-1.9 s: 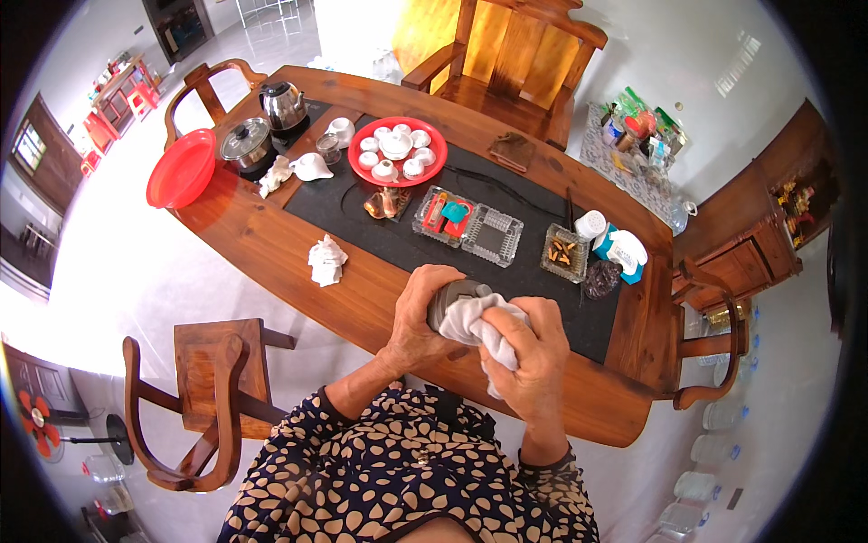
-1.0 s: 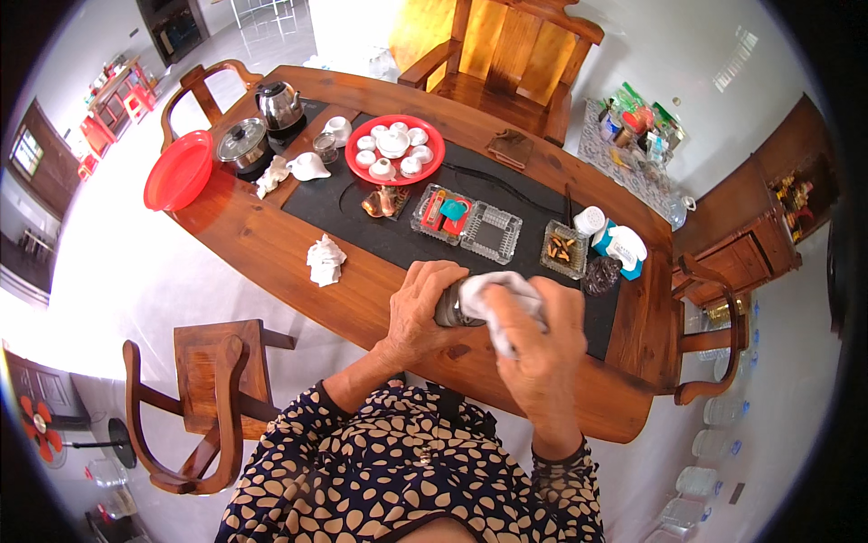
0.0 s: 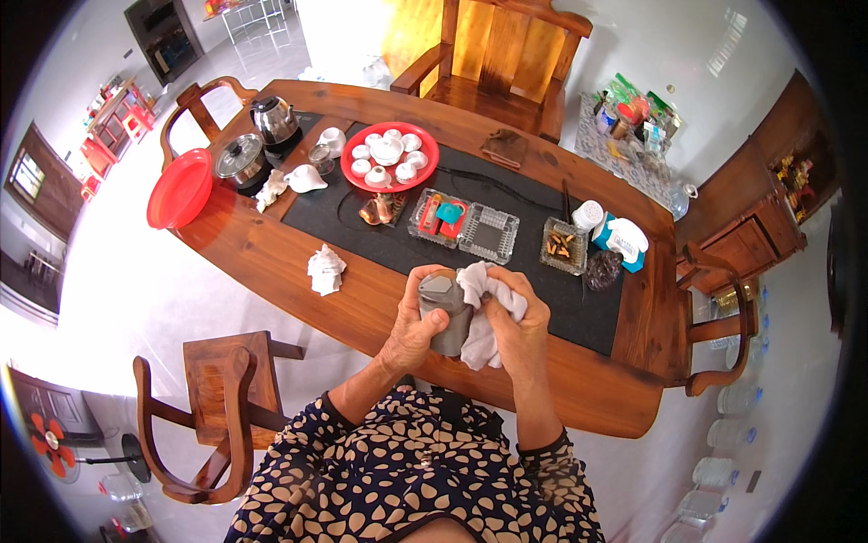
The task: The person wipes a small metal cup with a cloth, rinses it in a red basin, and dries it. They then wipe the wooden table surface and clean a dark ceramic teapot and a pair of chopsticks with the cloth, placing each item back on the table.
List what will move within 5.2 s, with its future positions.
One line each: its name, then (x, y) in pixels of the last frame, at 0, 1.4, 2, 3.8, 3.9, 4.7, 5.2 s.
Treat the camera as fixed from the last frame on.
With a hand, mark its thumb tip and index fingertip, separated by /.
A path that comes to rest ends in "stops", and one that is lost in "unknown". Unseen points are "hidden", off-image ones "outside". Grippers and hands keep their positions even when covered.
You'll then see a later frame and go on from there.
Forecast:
small gray lidded cup: (445, 311) (436, 315) (443, 324) (433, 296) (438, 303) (434, 296) (435, 304)
white cloth: (488, 310) (483, 313) (491, 317) (458, 322) (466, 316) (470, 316) (465, 311)
left hand: (446, 312)/(444, 270) (450, 327)/(445, 270) (457, 367)/(465, 298) (422, 289)/(438, 270) (421, 286)/(435, 266) (391, 266)/(433, 255) (403, 270)/(431, 256)
right hand: (483, 297)/(485, 272) (472, 308)/(481, 281) (485, 332)/(482, 304) (452, 332)/(453, 315) (459, 311)/(468, 289) (471, 300)/(471, 286) (457, 308)/(467, 289)

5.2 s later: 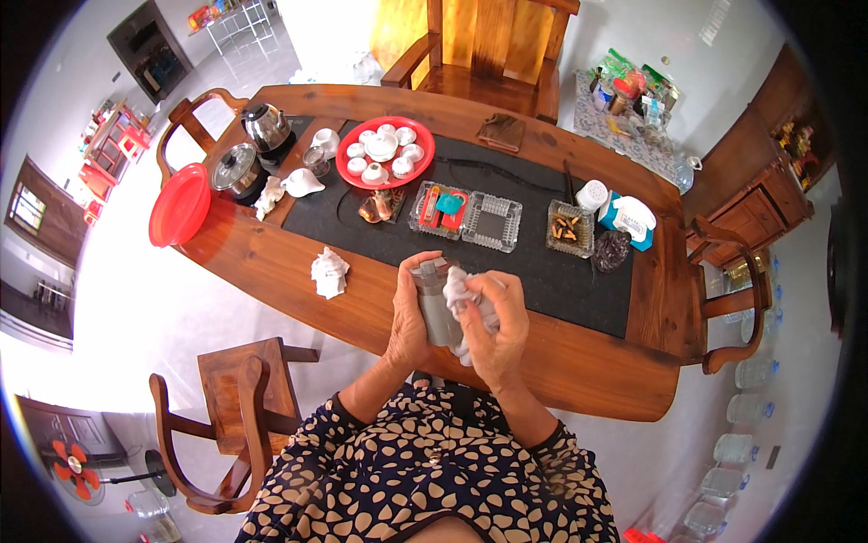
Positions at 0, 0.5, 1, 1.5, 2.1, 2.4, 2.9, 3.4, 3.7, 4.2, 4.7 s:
small gray lidded cup: (438, 301) (432, 293) (445, 312) (426, 297) (426, 281) (438, 273) (424, 265) (426, 259) (430, 264) (425, 267) (433, 271)
white cloth: (468, 307) (466, 306) (480, 300) (468, 332) (462, 311) (448, 332) (458, 319) (443, 314) (484, 293) (453, 317) (456, 331)
left hand: (402, 269)/(431, 252) (438, 299)/(434, 260) (439, 319)/(443, 267) (393, 282)/(432, 259) (388, 261)/(428, 259) (385, 256)/(444, 257) (374, 244)/(435, 245) (372, 240)/(434, 243) (376, 242)/(436, 241) (376, 247)/(432, 245) (390, 253)/(434, 251)
right hand: (460, 304)/(468, 284) (455, 317)/(461, 299) (473, 278)/(471, 261) (464, 324)/(466, 304) (451, 326)/(456, 309) (436, 337)/(441, 334) (455, 324)/(458, 309) (430, 324)/(431, 313) (467, 304)/(478, 287) (449, 330)/(446, 317) (451, 344)/(448, 333)

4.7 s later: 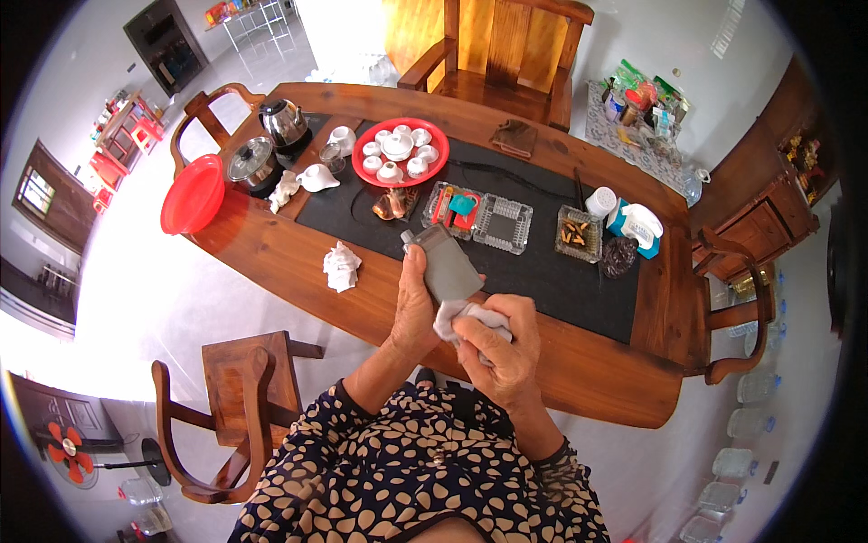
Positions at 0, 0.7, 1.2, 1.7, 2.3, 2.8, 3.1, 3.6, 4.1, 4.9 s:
small gray lidded cup: (446, 265) (461, 287) (455, 288) (459, 290) (448, 280) (458, 286) (448, 280) (416, 279) (386, 278) (233, 299)
white cloth: (468, 322) (473, 308) (479, 301) (491, 282) (466, 314) (482, 307) (499, 310) (464, 322) (431, 307) (330, 277)
left hand: (406, 245)/(447, 246) (435, 272)/(463, 264) (446, 272)/(450, 256) (437, 268)/(459, 256) (426, 266)/(449, 259) (442, 284)/(455, 252) (430, 271)/(453, 246) (400, 270)/(429, 253) (387, 271)/(385, 242) (224, 285)/(232, 285)
right hand: (462, 335)/(460, 322) (467, 322)/(464, 303) (478, 297)/(482, 275) (490, 260)/(492, 247) (465, 316)/(466, 299) (489, 264)/(477, 258) (504, 283)/(495, 273) (464, 300)/(464, 283) (421, 296)/(420, 280) (295, 272)/(298, 263)

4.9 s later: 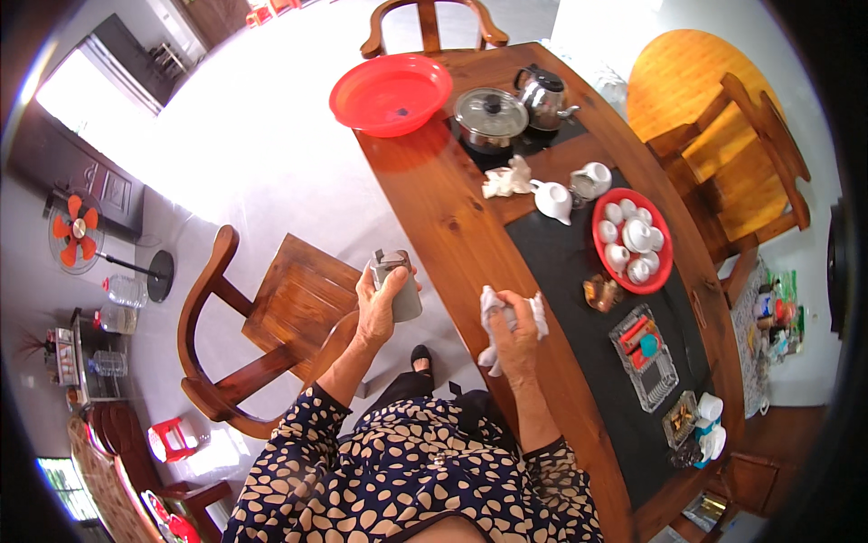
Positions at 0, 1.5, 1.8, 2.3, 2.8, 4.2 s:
small gray lidded cup: (397, 285) (377, 113) (381, 101) (392, 120) stops
white cloth: (509, 323) (468, 266) (485, 276) stops
crumpled white tissue: (537, 316) (537, 316) (537, 316) (531, 323) (528, 320) (523, 240)
crumpled beige rag: (509, 178) (509, 178) (509, 178) (509, 178) (509, 178) (483, 196)
left hand: (400, 268)/(402, 262) (379, 88)/(380, 95) (395, 108)/(385, 96) (406, 113)/(394, 109) (401, 105)/(398, 108) (398, 105)/(400, 112)
right hand: (491, 310)/(497, 297) (461, 268)/(470, 257) (468, 256)/(482, 254) (515, 329)/(538, 325) (527, 318)/(536, 320) (483, 204)/(491, 200)

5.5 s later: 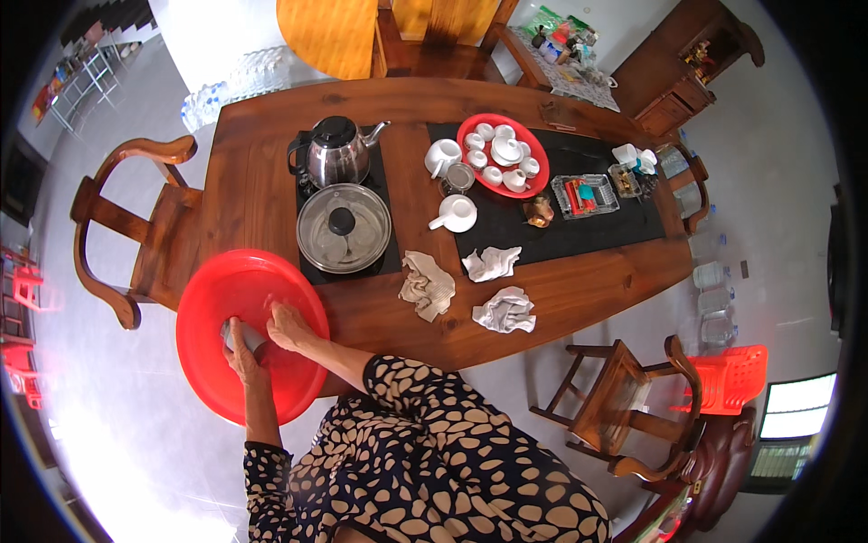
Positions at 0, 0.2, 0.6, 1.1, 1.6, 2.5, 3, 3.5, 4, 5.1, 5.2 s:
small gray lidded cup: (245, 338) (246, 329) (250, 323) (261, 322) (258, 329) (246, 328) (239, 338) (247, 333) (231, 319) (213, 328) (213, 330)
left hand: (232, 321)/(231, 326) (231, 321)/(248, 315) (226, 325)/(244, 307) (243, 326)/(261, 305) (240, 332)/(255, 315) (214, 326)/(243, 305) (223, 361)/(228, 307) (251, 361)/(228, 304) (226, 341)/(229, 324) (230, 367)/(198, 303) (229, 368)/(197, 305)
right hand: (269, 317)/(273, 313) (254, 333)/(256, 323) (242, 337)/(240, 299) (256, 352)/(239, 309) (256, 306)/(245, 302) (264, 346)/(232, 314) (267, 348)/(226, 312) (264, 362)/(228, 313) (251, 336)/(212, 310) (238, 366)/(207, 296) (238, 367)/(207, 296)

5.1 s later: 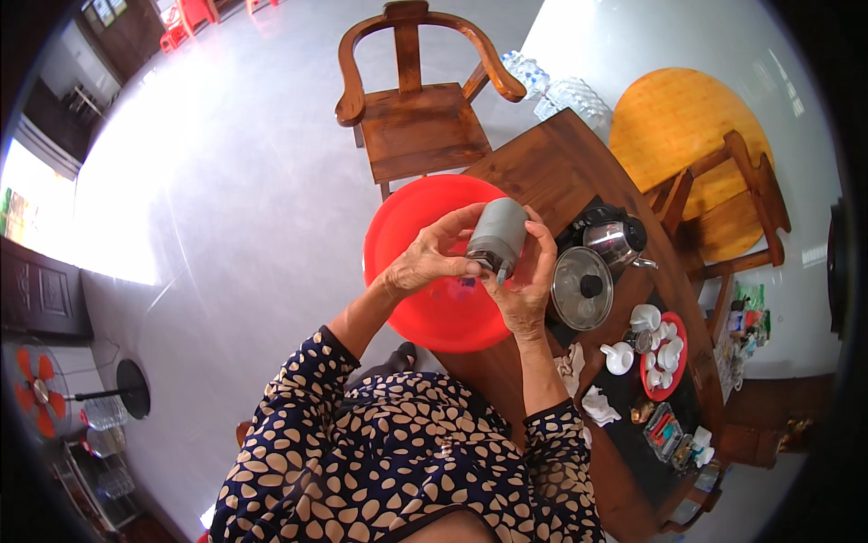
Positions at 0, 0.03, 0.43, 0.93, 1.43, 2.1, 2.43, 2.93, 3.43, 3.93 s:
small gray lidded cup: (496, 238) (494, 238) (488, 218) (491, 223) (457, 215) (516, 207) (516, 213) (513, 223) (471, 240) (482, 265)
left hand: (481, 275)/(487, 205) (479, 274)/(485, 204) (472, 255)/(490, 180) (465, 247)/(495, 199) (459, 246)/(441, 188) (484, 236)/(524, 174) (493, 245)/(527, 192) (486, 244)/(517, 206) (465, 236)/(473, 244) (469, 252)/(475, 268)
right hand: (476, 278)/(528, 222) (476, 279)/(527, 222) (473, 284)/(532, 227) (516, 288)/(563, 254) (495, 289)/(533, 246) (516, 246)/(555, 194) (516, 250)/(552, 205) (504, 256)/(547, 210) (477, 290)/(516, 227) (471, 289)/(503, 243)

